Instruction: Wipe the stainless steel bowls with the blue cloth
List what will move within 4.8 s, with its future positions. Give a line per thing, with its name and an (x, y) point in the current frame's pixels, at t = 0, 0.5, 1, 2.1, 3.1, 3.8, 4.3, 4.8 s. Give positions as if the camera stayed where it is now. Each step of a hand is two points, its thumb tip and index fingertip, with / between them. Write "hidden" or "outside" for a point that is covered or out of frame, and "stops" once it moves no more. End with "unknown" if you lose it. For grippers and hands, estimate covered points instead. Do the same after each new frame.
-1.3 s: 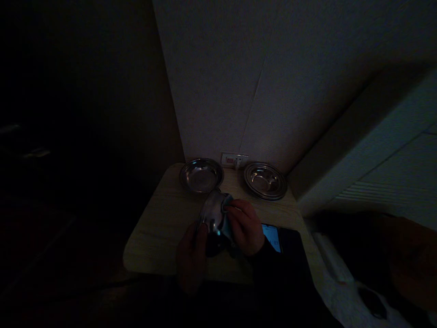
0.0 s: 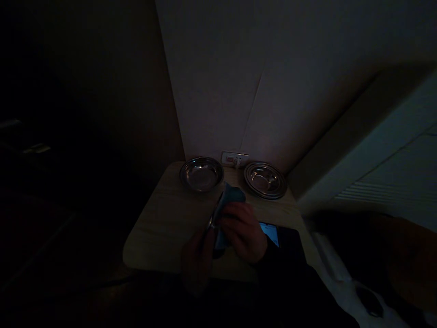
stainless steel bowl: (217, 221) (214, 228) (215, 227) (217, 227) (211, 229) (215, 224) stops
blue cloth: (229, 207) (222, 212) (223, 219) (226, 209) (231, 229) (229, 218) (229, 220) (227, 225)
left hand: (210, 230)/(214, 231) (207, 231)/(211, 227) (210, 230)/(216, 231) (207, 238)/(211, 236) (200, 226)/(206, 230) (206, 226)/(209, 229) (208, 227)/(210, 231) (210, 227)/(214, 231)
right hand: (223, 225)/(214, 220) (223, 224)/(211, 218) (226, 216)/(215, 209) (224, 227)/(213, 221) (234, 217)/(227, 211) (228, 223)/(219, 217) (227, 224)/(220, 218) (232, 220)/(223, 215)

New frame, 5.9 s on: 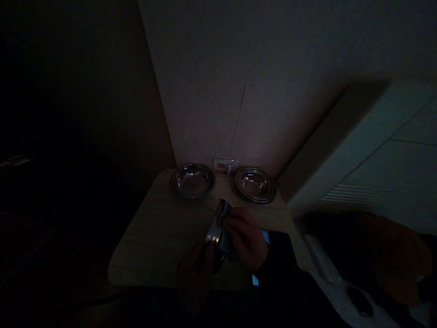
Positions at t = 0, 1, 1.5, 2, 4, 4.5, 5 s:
stainless steel bowl: (216, 235) (219, 230) (214, 235) (209, 235) hidden (202, 237) (203, 239)
blue cloth: (225, 230) (227, 216) (225, 212) (239, 231) (239, 241) (239, 243) (241, 248)
left hand: (213, 239)/(215, 241) (212, 240)/(215, 246) (211, 242)/(213, 247) (193, 248)/(194, 247) unknown
right hand: (230, 221)/(221, 218) (224, 222)/(215, 219) (220, 236)/(208, 232) (241, 204)/(237, 204) (254, 215)/(249, 212) (251, 220)/(248, 216) (249, 223)/(247, 218)

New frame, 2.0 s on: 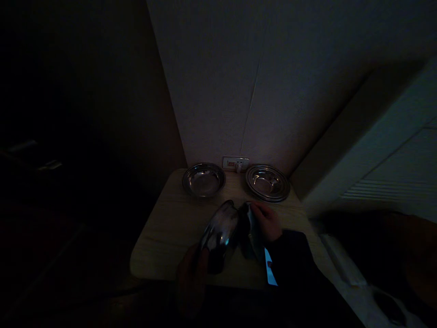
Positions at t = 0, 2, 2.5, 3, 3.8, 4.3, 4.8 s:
stainless steel bowl: (220, 235) hidden (212, 238) (213, 240) (210, 243) stops
blue cloth: (249, 231) (250, 242) (249, 244) (251, 249) (237, 237) (233, 237) (247, 241)
right hand: (251, 205)/(246, 204) (265, 216)/(259, 213) (261, 221)/(258, 216) (260, 224)/(257, 219) (235, 241)/(233, 232) (233, 252)/(229, 244) (253, 232)/(248, 223)

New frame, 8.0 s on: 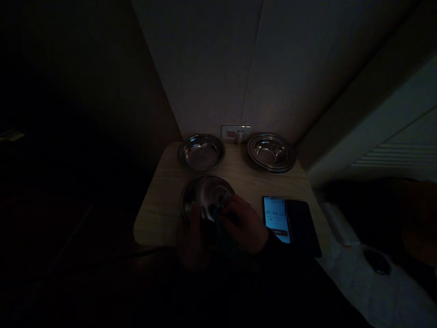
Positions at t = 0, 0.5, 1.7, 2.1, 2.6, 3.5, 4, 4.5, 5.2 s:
blue cloth: (223, 228) (219, 232) (234, 220) (222, 199) (222, 197) (215, 191) (216, 180) (235, 209) (233, 208)
right hand: (221, 215)/(221, 218) (215, 209)/(217, 211) (228, 203)/(220, 197) (218, 217)/(211, 213) (218, 212)/(207, 209) (216, 203)/(207, 200) (216, 197)/(207, 194) (232, 200)/(226, 196) (228, 226)/(218, 221)

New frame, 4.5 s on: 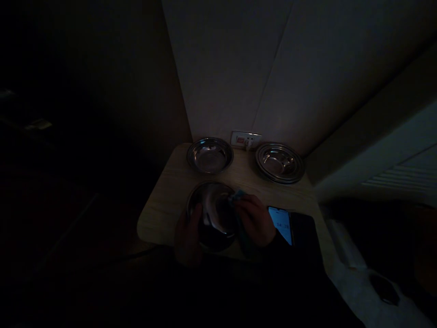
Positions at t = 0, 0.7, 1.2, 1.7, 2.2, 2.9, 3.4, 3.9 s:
blue cloth: (239, 217) (237, 215) (235, 214) (231, 209) (219, 200) (232, 220) (238, 216) (233, 216)
left hand: (199, 204)/(201, 202) (198, 207)/(200, 206) (200, 208)/(201, 206) (200, 210)/(201, 207) (201, 211)/(200, 209) (199, 211)/(201, 211) (199, 213)/(199, 212) (202, 212)/(200, 214)
right hand: (237, 207)/(231, 202) (231, 233)/(222, 227) (223, 230)/(215, 224) (222, 224)/(214, 220) (214, 221)/(208, 217) (222, 240)/(215, 236) (230, 233)/(223, 228) (218, 231)/(212, 225)

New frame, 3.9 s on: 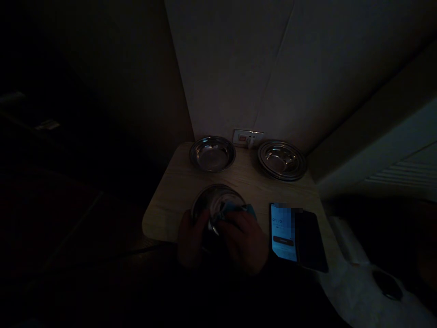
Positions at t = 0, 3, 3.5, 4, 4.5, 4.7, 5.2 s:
blue cloth: (237, 212) (233, 207) (232, 205) (244, 224) (237, 206) stops
left hand: (207, 208)/(204, 211) (211, 219)/(206, 214) (208, 214)/(206, 213) unknown
right hand: (223, 226)/(217, 221) (229, 206)/(223, 202) (226, 215)/(219, 211) (239, 192)/(233, 190) (236, 218)/(230, 212) (229, 232)/(221, 225) (232, 233)/(227, 215)

